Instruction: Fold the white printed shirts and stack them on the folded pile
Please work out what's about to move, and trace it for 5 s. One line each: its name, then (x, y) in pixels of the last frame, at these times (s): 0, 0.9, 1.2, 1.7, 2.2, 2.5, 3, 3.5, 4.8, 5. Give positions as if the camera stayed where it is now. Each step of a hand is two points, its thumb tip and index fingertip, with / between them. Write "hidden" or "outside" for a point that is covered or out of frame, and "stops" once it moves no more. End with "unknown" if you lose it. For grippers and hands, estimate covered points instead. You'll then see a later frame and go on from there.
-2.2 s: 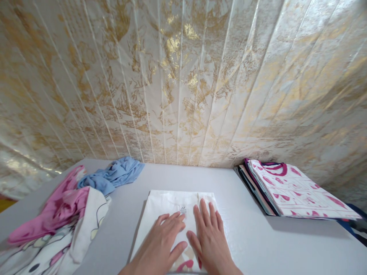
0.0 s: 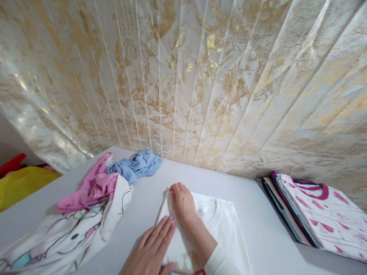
left hand: (169, 253)/(177, 227) (161, 215)/(166, 212) (153, 220)/(159, 216) (182, 231)/(184, 206) (189, 221)/(190, 201) (188, 221)/(189, 202) (232, 205)/(232, 204) (235, 207)/(234, 208) (237, 209)/(236, 209) (237, 209)/(236, 209)
right hand: (175, 192)/(170, 192) (177, 203)/(171, 195) (178, 203)/(172, 192) (210, 224)/(205, 204) (215, 233)/(220, 212) (225, 232)/(226, 213) (249, 251)/(246, 253) (248, 250)/(248, 260) (246, 240)/(250, 256) (246, 238)/(251, 256)

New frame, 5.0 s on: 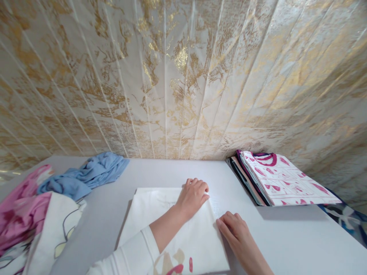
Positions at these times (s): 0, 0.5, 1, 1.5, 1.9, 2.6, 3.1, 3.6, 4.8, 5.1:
white shirt with beige and pink print: (173, 231) (173, 231) (173, 230) (170, 228) (171, 228) (170, 229) (169, 231) (169, 235) (167, 237) (170, 234)
left hand: (209, 194)/(208, 194) (208, 193)/(208, 193) (205, 189)/(208, 191) (154, 229)/(154, 206) (158, 228)/(164, 207) (165, 238)/(169, 213) (169, 247)/(173, 219) (155, 240)/(158, 211) (117, 243)/(124, 222) (116, 243)/(127, 228)
right hand: (217, 219)/(222, 234) (219, 225)/(214, 218) (201, 231)/(204, 209) (188, 220)/(195, 198) (181, 215)/(187, 196) (180, 217)/(185, 197) (179, 217)/(184, 198) (179, 215)/(184, 196) (134, 200)/(139, 204) (134, 202)/(136, 204)

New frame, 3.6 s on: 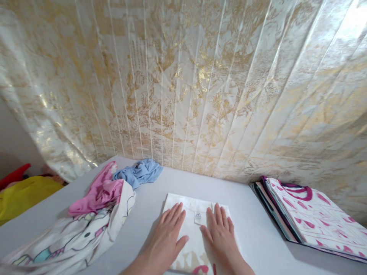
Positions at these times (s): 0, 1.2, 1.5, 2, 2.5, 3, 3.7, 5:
left hand: (184, 235)/(188, 212) (160, 225)/(164, 211) (156, 227)/(163, 219) (159, 232)/(171, 218) (164, 243)/(171, 220) (180, 227)/(177, 203) (185, 221)/(184, 203) (183, 230)/(185, 209)
right hand: (203, 223)/(207, 207) (170, 197)/(173, 202) (169, 200)/(170, 202) (169, 199)/(168, 198) (171, 196)/(168, 197) (212, 221)/(213, 206) (204, 229)/(208, 210) (210, 243)/(215, 221)

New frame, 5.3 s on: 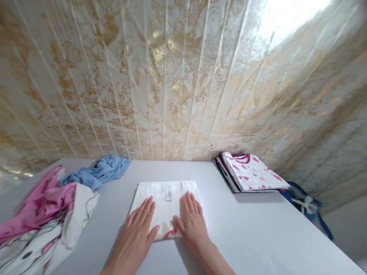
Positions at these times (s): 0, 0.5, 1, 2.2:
white shirt with beige and pink print: (167, 209) (169, 201) (168, 200) (166, 203)
left hand: (157, 223)/(157, 201) (161, 221)/(160, 196) (158, 216)/(157, 195) (195, 225)/(196, 198)
right hand: (176, 215)/(182, 197) (171, 209)/(182, 190) (183, 202)/(186, 188) (200, 194)/(196, 187)

